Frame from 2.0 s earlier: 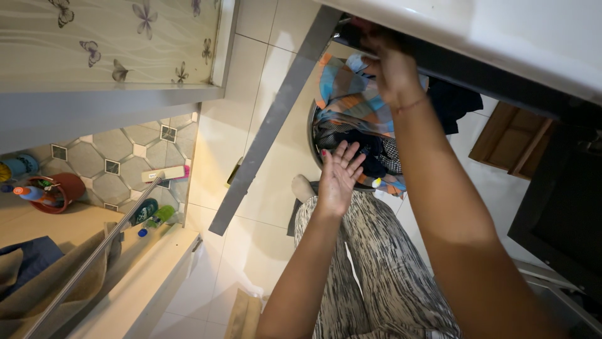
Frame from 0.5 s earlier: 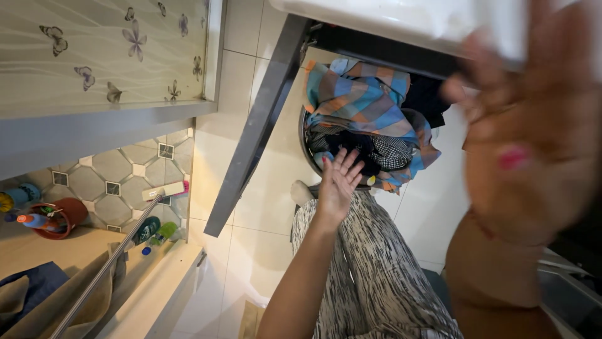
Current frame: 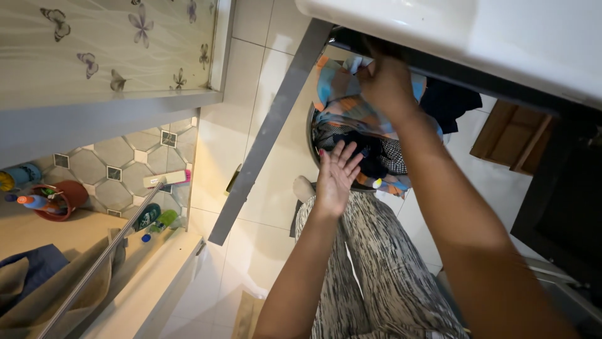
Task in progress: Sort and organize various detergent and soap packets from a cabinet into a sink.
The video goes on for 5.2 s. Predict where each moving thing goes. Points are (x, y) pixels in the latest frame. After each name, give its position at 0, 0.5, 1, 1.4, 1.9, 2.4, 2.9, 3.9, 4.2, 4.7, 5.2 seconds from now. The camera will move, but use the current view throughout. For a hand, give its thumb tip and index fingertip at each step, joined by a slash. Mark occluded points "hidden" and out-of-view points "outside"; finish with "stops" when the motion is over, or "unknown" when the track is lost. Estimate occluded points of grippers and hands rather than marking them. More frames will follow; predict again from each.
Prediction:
red and white Nuvo soap box: hidden (345, 57) (350, 61) (386, 52) (442, 171) outside stops
left hand: (321, 152)/(344, 141) (321, 151)/(344, 142) (322, 154)/(345, 145) (321, 156)/(344, 147) (319, 172)/(344, 166) (335, 197)/(362, 186) (333, 228)/(364, 216) (289, 261)/(347, 248) (306, 245)/(360, 219) (385, 148)/(395, 128) (538, 37)/(488, 13)
right hand: (361, 68)/(365, 46) (358, 87)/(357, 52) (350, 80)/(355, 53) (352, 82)/(360, 59) (441, 205)/(447, 183) (510, 118)/(579, 64) (359, 268)/(377, 226) (306, 321)/(326, 265) (332, 290)/(354, 238) (454, 162)/(473, 112) outside

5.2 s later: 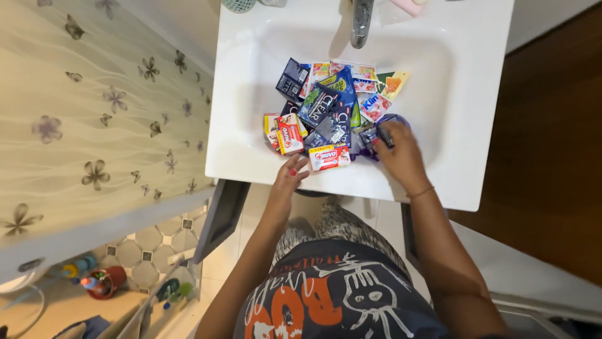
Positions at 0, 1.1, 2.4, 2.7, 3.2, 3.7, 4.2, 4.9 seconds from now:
dark blue Clear shampoo sachet: (319, 105) (319, 105) (221, 82) (221, 86) (213, 70) stops
dark blue Clear shampoo sachet: hidden hidden (307, 85) (234, 80) (212, 98) (216, 97) (220, 100) (229, 85)
dark sachet with barcode: (378, 136) (343, 118) (396, 136) stops
left hand: (296, 171)/(298, 155) (316, 164)/(310, 132) (225, 89)/(207, 77) (216, 99)/(206, 89) (217, 113)/(203, 100) (260, 121)/(246, 97) (240, 124)/(220, 96) (254, 111)/(226, 78)
right hand: (376, 143)/(380, 126) (359, 128)/(361, 129) (334, 93)/(338, 88) (267, 86)/(262, 77) (273, 86)/(270, 81) (325, 128)/(327, 117) (323, 124)/(324, 121) (339, 118)/(340, 115)

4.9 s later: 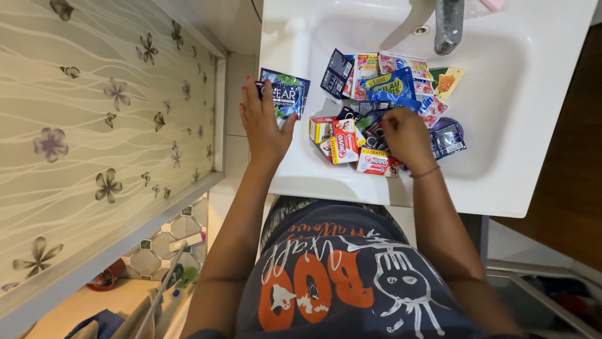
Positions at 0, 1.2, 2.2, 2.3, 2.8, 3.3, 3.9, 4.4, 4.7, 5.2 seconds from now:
dark blue Clear shampoo sachet: (282, 97) (255, 105) (255, 105) (255, 105) (255, 105) (255, 105) (255, 105) hidden hidden hidden
dark blue Clear shampoo sachet: (375, 127) (265, 110) (265, 128) (264, 128) (264, 128) (264, 128) hidden hidden hidden hidden
dark blue Clear shampoo sachet: hidden (344, 110) (260, 91) (272, 85) stops
dark blue Clear shampoo sachet: (337, 73) (337, 73) (337, 73) (337, 73) (330, 66) (293, 120) (273, 135) (269, 129) (269, 121) (275, 123)
left hand: (294, 116)/(266, 81) (264, 118)/(239, 99) (245, 129)/(233, 113) (248, 130)/(230, 113) (281, 127)/(260, 102) (255, 134)/(247, 114) (247, 137)/(229, 122) (254, 128)/(237, 107) (255, 120)/(242, 102) (279, 131)/(255, 105)
right hand: (385, 123)/(387, 119) (353, 107)/(348, 100) (275, 100)/(268, 94) (305, 80)/(302, 75) (331, 90)/(339, 71) (316, 119)/(314, 114) (296, 145)/(298, 143) (291, 141)/(297, 119) (291, 134)/(298, 113) (368, 137)/(370, 133)

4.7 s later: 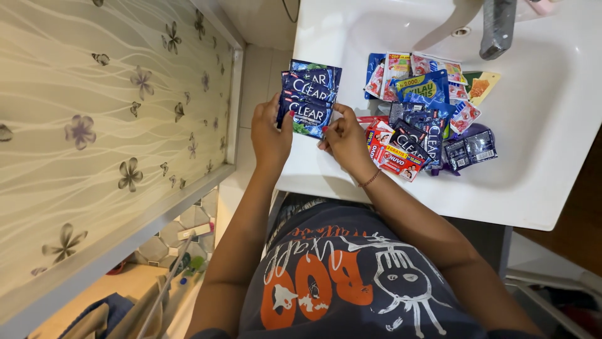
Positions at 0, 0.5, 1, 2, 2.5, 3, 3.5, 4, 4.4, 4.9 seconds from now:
dark blue Clear shampoo sachet: (308, 116) (325, 119) (317, 102) stops
dark blue Clear shampoo sachet: (410, 144) (413, 138) (431, 130) (322, 132) (309, 109) stops
dark blue Clear shampoo sachet: hidden hidden hidden (417, 132) (398, 145) (309, 134) (309, 120) (317, 126) (312, 120) (312, 120)
dark blue Clear shampoo sachet: hidden hidden hidden hidden hidden (429, 133) (429, 133) (431, 128) (432, 129) (326, 142)
left hand: (289, 114)/(278, 95) (317, 127)/(295, 99) (311, 123)/(287, 100) (330, 136)/(312, 109) (361, 156)/(347, 120) (287, 135)/(282, 131) (287, 129)/(278, 119) (329, 138)/(316, 115) (353, 145)/(346, 120) (284, 136)/(272, 116)
right hand: (325, 130)/(333, 108) (409, 136)/(411, 133) (445, 133)/(447, 132) (425, 131)/(433, 126) (405, 134)/(407, 127) (328, 138)/(333, 122) (324, 121)/(335, 108) (420, 130)/(435, 119) (447, 138)/(457, 137) (347, 136)/(340, 126)

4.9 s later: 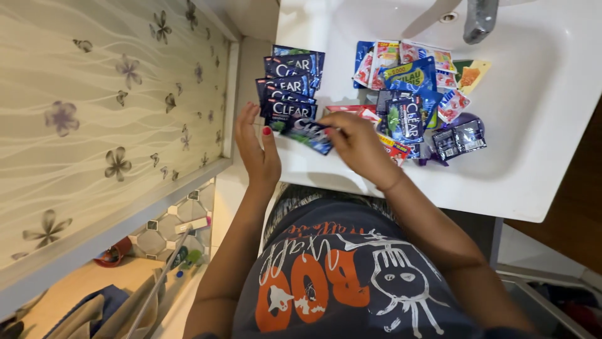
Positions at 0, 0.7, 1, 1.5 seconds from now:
dark blue Clear shampoo sachet: (309, 134) (297, 131) (294, 130) (282, 128)
dark blue Clear shampoo sachet: (405, 121) (411, 116) (412, 117) (315, 134)
left hand: (268, 127)/(257, 108) (305, 132)/(293, 109) (316, 132)/(305, 107) (266, 130)/(255, 112)
right hand: (331, 128)/(325, 119) (411, 123)/(428, 114) (419, 130)/(435, 128) (333, 132)/(332, 127)

